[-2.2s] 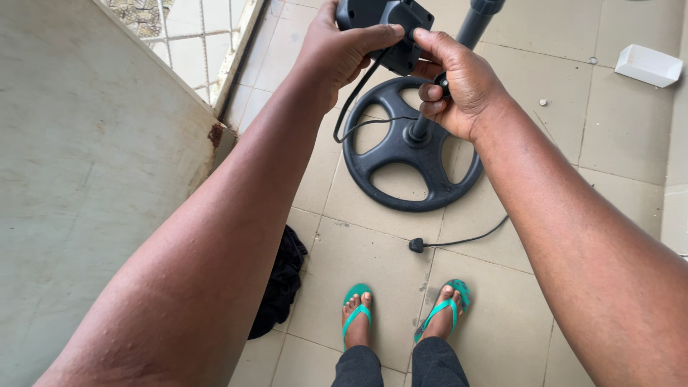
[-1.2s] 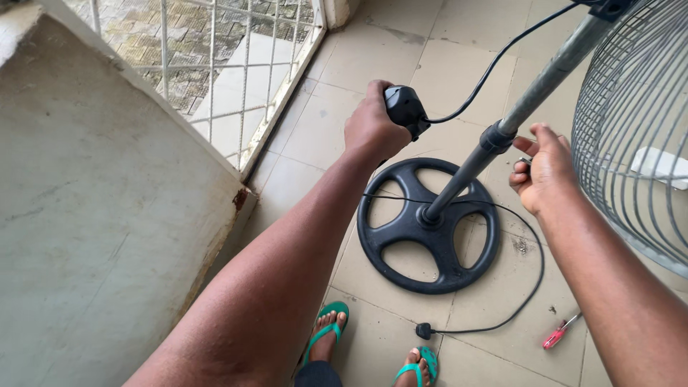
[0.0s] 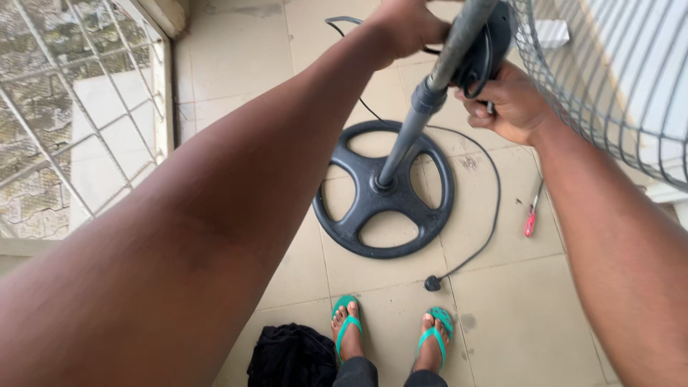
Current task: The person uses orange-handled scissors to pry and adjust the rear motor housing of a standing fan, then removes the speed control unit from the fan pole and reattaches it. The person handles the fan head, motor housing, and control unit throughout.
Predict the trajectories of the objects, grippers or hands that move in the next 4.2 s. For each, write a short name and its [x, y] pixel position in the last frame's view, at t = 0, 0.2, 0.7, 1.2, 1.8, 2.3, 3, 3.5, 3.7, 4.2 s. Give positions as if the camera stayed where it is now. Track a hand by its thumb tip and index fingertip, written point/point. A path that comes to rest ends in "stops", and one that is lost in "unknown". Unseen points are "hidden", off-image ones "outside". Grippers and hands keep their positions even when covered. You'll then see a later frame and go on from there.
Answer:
black fan speed control unit: [486, 45] [490, 48] [486, 66] [484, 64] [477, 67] [494, 40] [446, 25] [415, 30] [422, 25] [419, 30]
black knob screw: [489, 106] [485, 107] [477, 110] [482, 108] [474, 109] [466, 109] [471, 82] [456, 84] [456, 93] [448, 96]
left hand: [454, 40]/[449, 19] [430, 34]/[425, 33] [429, 98]/[438, 62] [435, 88]/[433, 57] [438, 86]/[439, 54] [446, 112]/[444, 48] [439, 82]/[425, 69] [434, 100]/[402, 79] [425, 117]/[415, 108] [408, 36]/[398, 10]
right hand: [466, 91]/[466, 81] [464, 87]/[468, 71] [467, 91]/[470, 73] [475, 83]/[476, 77] [492, 55]/[463, 71] [473, 60]/[467, 54] [460, 37]/[454, 35] [436, 49]/[431, 55] [438, 56]/[433, 54] [440, 53]/[434, 49]

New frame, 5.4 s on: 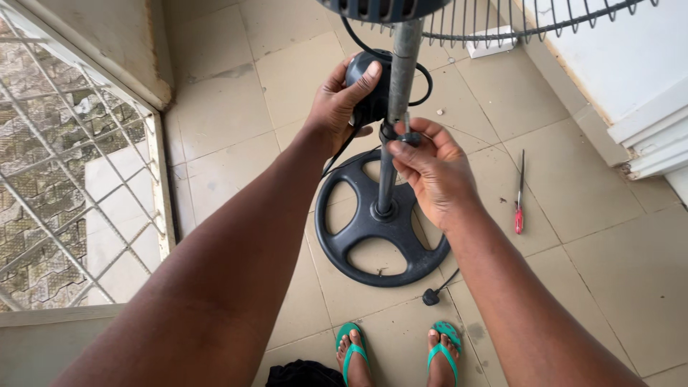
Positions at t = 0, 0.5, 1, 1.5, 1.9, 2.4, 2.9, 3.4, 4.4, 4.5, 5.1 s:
black fan speed control unit: [371, 86] [371, 81] [385, 87] [388, 86] [388, 93] [386, 92] [398, 87] [399, 82] [406, 86] stops
black knob screw: [410, 137] [394, 144] [390, 139] [388, 138] [390, 140] [391, 139] [393, 133] stops
left hand: [374, 71]/[372, 63] [373, 64]/[376, 59] [382, 79]/[381, 72] [376, 85]/[376, 71] [374, 78]/[372, 66] [361, 59]/[377, 79] [369, 48]/[386, 64] [366, 34]/[387, 62] [367, 42]/[399, 63] [364, 34]/[404, 61] [368, 44]/[388, 60]
right hand: [398, 145]/[411, 123] [380, 158]/[391, 136] [380, 148]/[397, 138] [380, 148]/[395, 131] [382, 150]/[396, 131] [383, 146]/[397, 131] [386, 141]/[402, 125] [391, 137]/[395, 153] [404, 128]/[380, 155] [404, 133]/[382, 152] [394, 131]/[393, 152]

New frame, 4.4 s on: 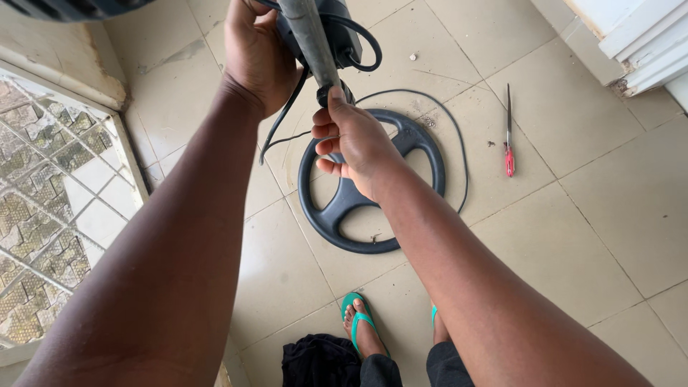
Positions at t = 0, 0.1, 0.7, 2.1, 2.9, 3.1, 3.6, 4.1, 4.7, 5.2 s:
black fan speed control unit: [326, 37] [325, 37] [331, 37] [330, 31] [322, 20] [321, 17] [320, 23] [323, 15] stops
black knob screw: [326, 97] [326, 99] [326, 95] [323, 95] [318, 85] [320, 81] [324, 83] [331, 85] stops
left hand: outside/[313, 11] outside/[318, 6] outside/[309, 8] outside outside outside outside outside outside outside
right hand: [334, 88]/[315, 124] [338, 93]/[317, 120] [320, 94]/[330, 117] [336, 89]/[308, 107] [330, 75]/[310, 104] [331, 73]/[311, 103] [311, 75]/[323, 115] [344, 89]/[308, 102] [352, 92]/[308, 106] [354, 93]/[308, 117]

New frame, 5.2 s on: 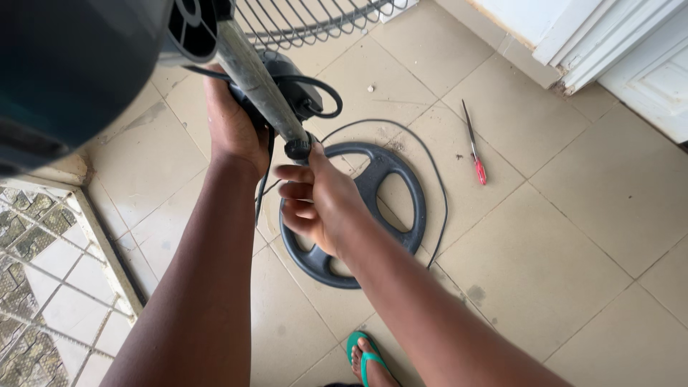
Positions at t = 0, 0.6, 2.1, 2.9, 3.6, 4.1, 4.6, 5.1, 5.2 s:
black fan speed control unit: [282, 90] [280, 102] [272, 94] [283, 102] [290, 98] [285, 105] [297, 104] [310, 92] [310, 87]
black knob screw: [297, 149] [285, 155] [308, 150] [301, 171] [287, 167] [287, 180] [287, 180] [307, 163] [305, 156]
left hand: [208, 60]/[253, 68] [207, 64]/[249, 67] [203, 75]/[252, 73] [298, 81]/[264, 78] [281, 106]/[272, 71] [283, 91]/[275, 78] [303, 113]/[239, 82] [317, 136]/[293, 127] [313, 136]/[303, 134]
right hand: [320, 152]/[281, 181] [285, 161]/[293, 193] [312, 154]/[274, 167] [280, 162]/[278, 192] [276, 151]/[266, 175] [315, 147]/[333, 87] [298, 169]/[283, 78] [291, 129]/[301, 85] [293, 122]/[305, 88]

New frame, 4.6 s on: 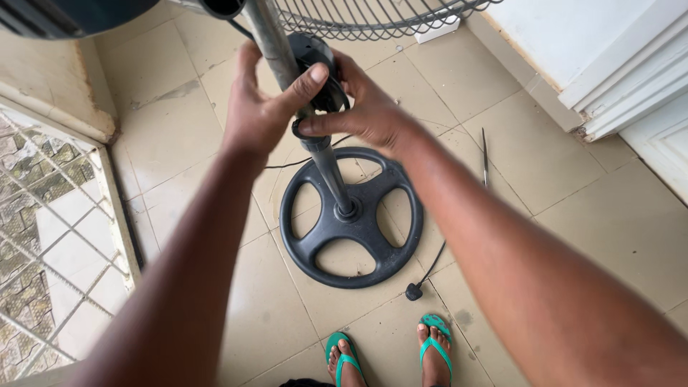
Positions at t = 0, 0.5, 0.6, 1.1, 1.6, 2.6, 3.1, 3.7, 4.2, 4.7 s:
black fan speed control unit: [317, 71] [332, 66] [333, 61] [345, 66] [348, 66] [346, 74] [348, 74] [340, 79] [348, 76] [345, 70]
black knob screw: [302, 128] [313, 123] [314, 118] [312, 118] [314, 118] [314, 119] [319, 122] [311, 121] [311, 118] [308, 116]
left hand: [321, 76]/[271, 38] [329, 107]/[309, 97] [326, 108]/[317, 106] [327, 112]/[321, 99] [298, 118]/[324, 132] [326, 121]/[313, 115] [314, 104]/[325, 126] [299, 112]/[314, 130] [328, 125]/[314, 105] [320, 112]/[310, 101]
right hand: [305, 131]/[311, 48] [307, 92]/[326, 60] [310, 87]/[328, 63] [311, 91]/[351, 56] [315, 94]/[343, 54] [313, 103]/[344, 69] [318, 105]/[347, 70] [361, 64]/[340, 69] [344, 64]/[347, 79] [350, 38]/[340, 59]

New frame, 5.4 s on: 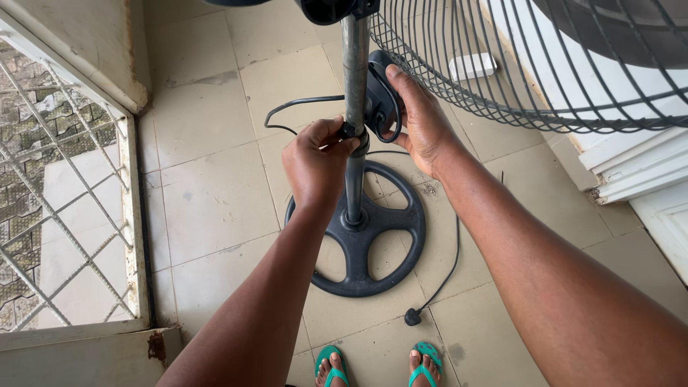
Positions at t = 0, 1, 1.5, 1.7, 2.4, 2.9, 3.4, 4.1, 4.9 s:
left hand: [351, 143]/[340, 120] [349, 139]/[334, 126] [338, 123]/[344, 142] [333, 122]/[335, 137] [341, 131]/[329, 132] [345, 138]/[333, 129] [326, 113]/[352, 139] [336, 114]/[352, 152] [336, 110]/[351, 140]
right hand: [396, 72]/[377, 86] [388, 77]/[383, 94] [398, 81]/[375, 84] [393, 85]/[378, 85] [390, 84]/[376, 80] [386, 83]/[373, 89] [389, 80]/[373, 84] [397, 82]/[379, 77] [402, 77]/[388, 73]

